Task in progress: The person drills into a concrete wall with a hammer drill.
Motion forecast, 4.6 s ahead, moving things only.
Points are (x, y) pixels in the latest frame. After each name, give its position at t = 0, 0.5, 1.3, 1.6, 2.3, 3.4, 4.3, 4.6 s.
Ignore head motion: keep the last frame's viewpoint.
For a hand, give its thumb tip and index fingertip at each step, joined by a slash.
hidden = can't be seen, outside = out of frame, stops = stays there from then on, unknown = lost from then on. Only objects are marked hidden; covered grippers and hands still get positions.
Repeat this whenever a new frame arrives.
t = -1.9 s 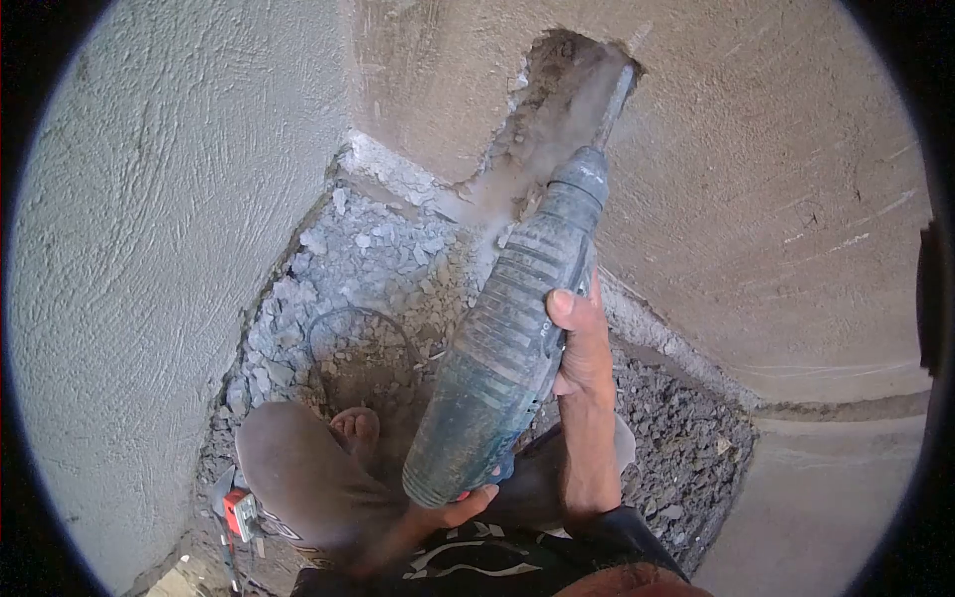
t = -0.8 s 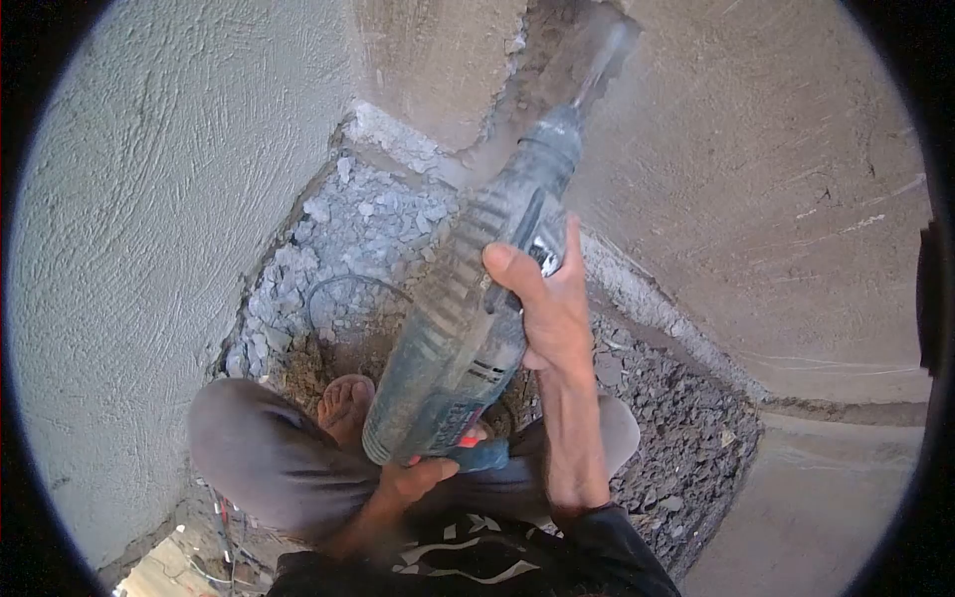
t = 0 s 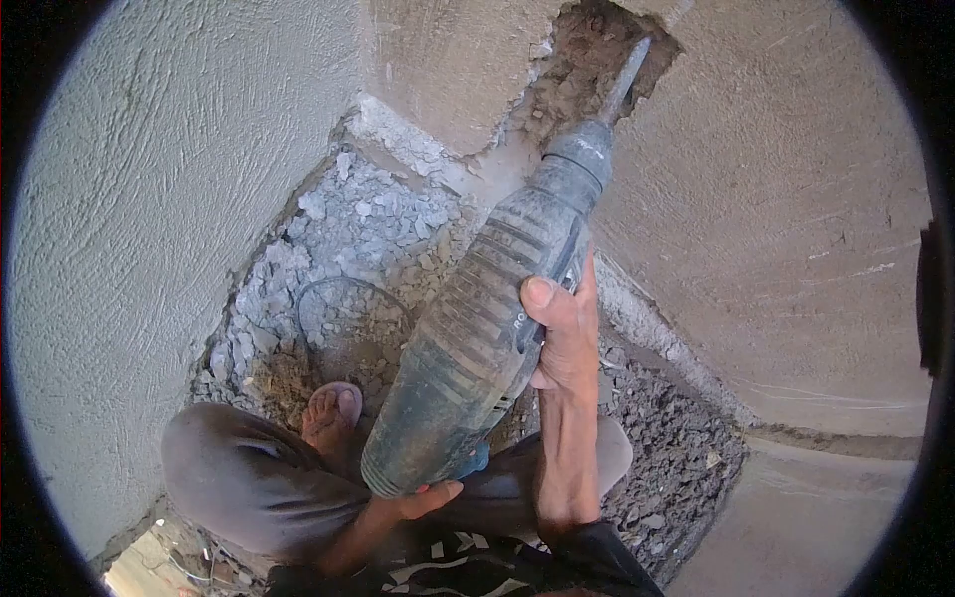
blue-gray hammer drill: (486, 313) (485, 300) (593, 340) (612, 315) (508, 296) (474, 299) (386, 368) (397, 384)
left hand: (451, 486)/(460, 445) (443, 470)/(458, 428) (549, 488)/(532, 422) (573, 466)/(554, 410) (487, 460)/(491, 409) (346, 494)/(261, 445) (303, 517)/(263, 447) (355, 478)/(349, 396)
right hand: (516, 290)/(536, 222) (530, 255)/(553, 206) (644, 313)/(576, 261) (661, 301)/(594, 243) (562, 246)/(550, 208) (647, 180)/(518, 153) (526, 261)/(408, 238) (466, 306)/(410, 305)

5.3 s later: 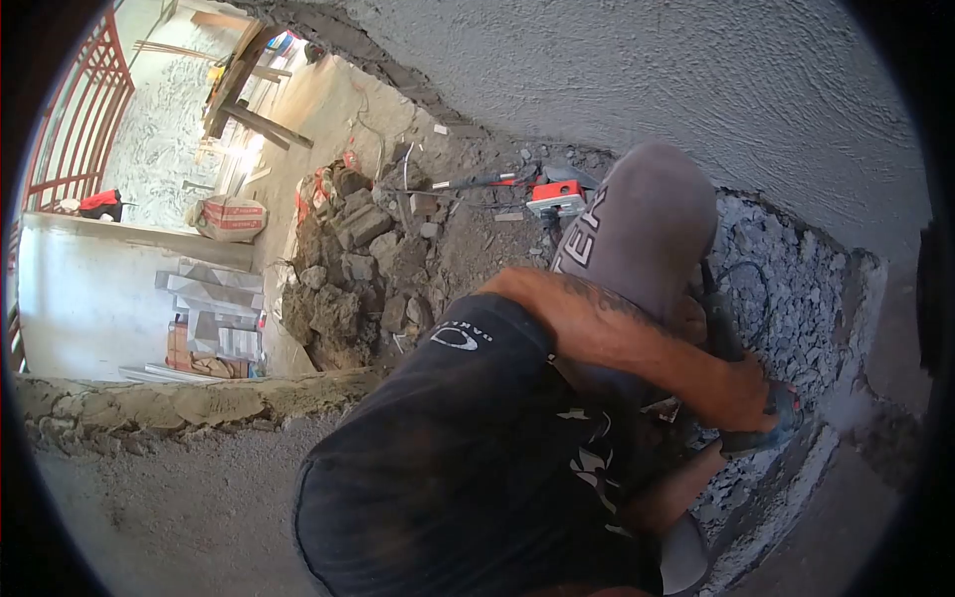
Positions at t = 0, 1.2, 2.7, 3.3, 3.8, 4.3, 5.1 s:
blue-gray hammer drill: (754, 410) (829, 446) (838, 405) (890, 384) (847, 399) (858, 387) (861, 376)
left hand: (729, 416)/(766, 411) (710, 439)/(799, 385) (696, 386)/(732, 349) (812, 351)/(839, 323) (719, 374)/(761, 354) (759, 371)/(790, 347) (799, 333)/(811, 320)
right hand: (784, 397)/(775, 365) (848, 492)/(861, 412) (887, 439)/(874, 435) unknown

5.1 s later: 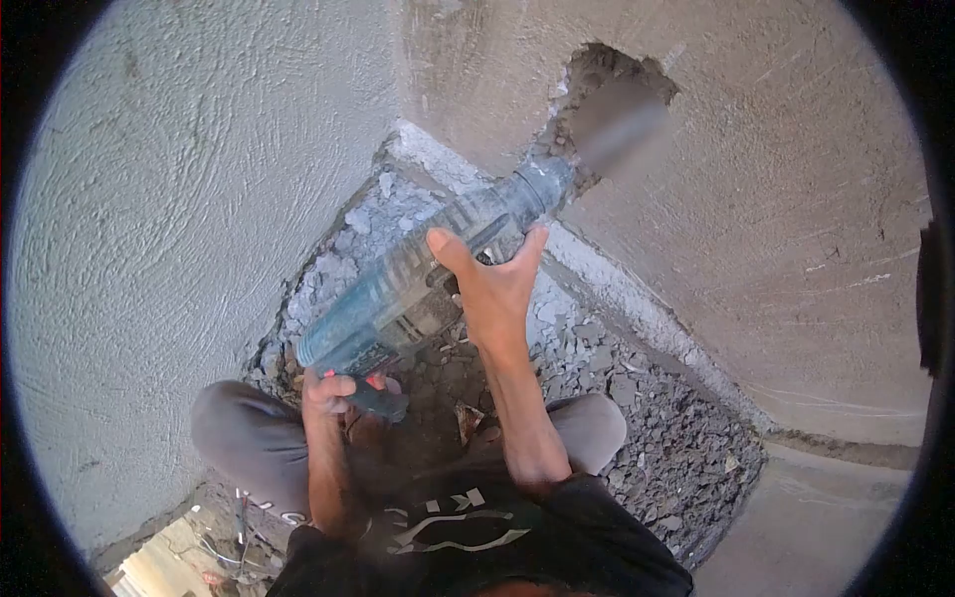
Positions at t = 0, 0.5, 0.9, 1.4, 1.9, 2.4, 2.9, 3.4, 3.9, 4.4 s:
blue-gray hammer drill: (425, 281) (443, 283) (432, 318) (459, 295) (485, 317) (458, 336) (496, 317) (510, 351) (519, 322) (503, 323)
left hand: (349, 381)/(359, 333) (377, 392)/(389, 342) (388, 437)/(389, 384) (395, 425)/(402, 370) (447, 445)/(432, 403) (419, 455)/(410, 411) (471, 431)/(460, 392) (483, 462)/(449, 407) (491, 438)/(461, 381) (478, 450)/(447, 391)
right hand: (440, 237)/(499, 217) (475, 229)/(535, 212) (471, 255)/(513, 232) (499, 236)/(537, 227) (540, 257)/(530, 235) (507, 279)/(521, 249) (548, 253)/(548, 227) (587, 297)/(514, 279) (597, 253)/(534, 248) (563, 268)/(516, 257)

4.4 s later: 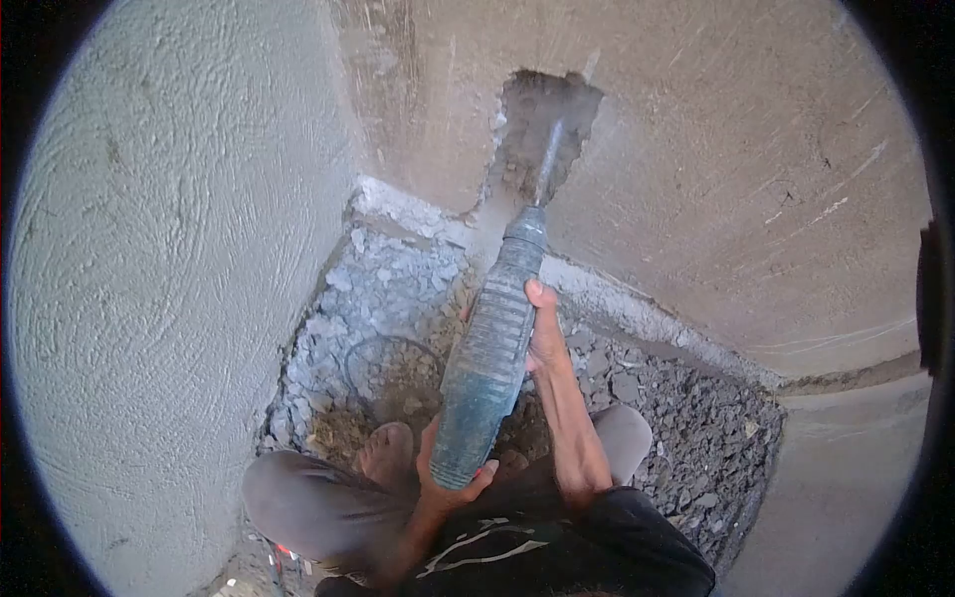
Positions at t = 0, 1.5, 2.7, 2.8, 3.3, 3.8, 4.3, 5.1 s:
blue-gray hammer drill: (489, 343) (490, 361) (436, 330) (433, 352) (466, 383) (477, 347) (472, 363) (498, 352)
left hand: (493, 466)/(452, 417) (485, 482)/(433, 434) (401, 537)/(334, 436) (399, 531)/(337, 446) (468, 505)/(413, 440) (467, 446)/(462, 418) (467, 473)/(451, 433) (493, 451)/(482, 415)
right hand: (531, 281)/(489, 282) (548, 285)/(482, 284) (576, 186)/(479, 170) (555, 224)/(465, 222) (553, 267)/(487, 273) (531, 244)/(501, 253) (516, 283)/(488, 288) (543, 262)/(515, 269)

